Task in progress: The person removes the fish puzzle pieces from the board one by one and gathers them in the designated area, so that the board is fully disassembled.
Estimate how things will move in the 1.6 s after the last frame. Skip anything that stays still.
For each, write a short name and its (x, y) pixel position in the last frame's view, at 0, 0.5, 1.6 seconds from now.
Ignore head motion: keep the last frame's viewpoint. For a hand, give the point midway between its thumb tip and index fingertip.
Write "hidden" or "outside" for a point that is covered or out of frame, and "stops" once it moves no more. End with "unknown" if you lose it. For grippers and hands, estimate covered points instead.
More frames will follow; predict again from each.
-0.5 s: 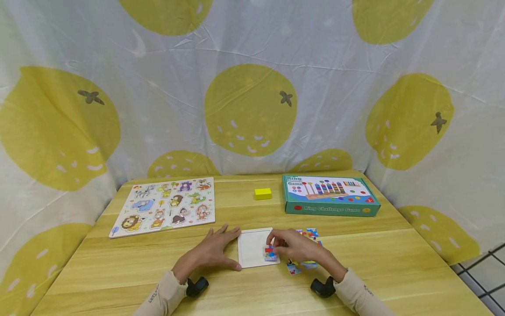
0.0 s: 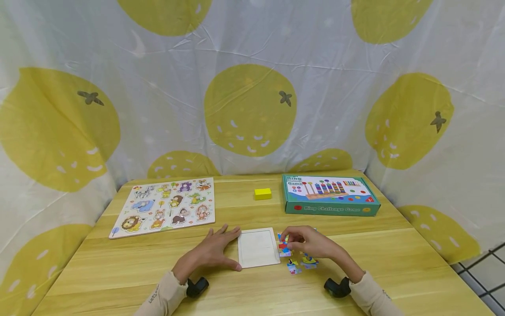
red and blue fish puzzle piece: (284, 250) (311, 250) hidden
right hand: (279, 245) (305, 244) unknown

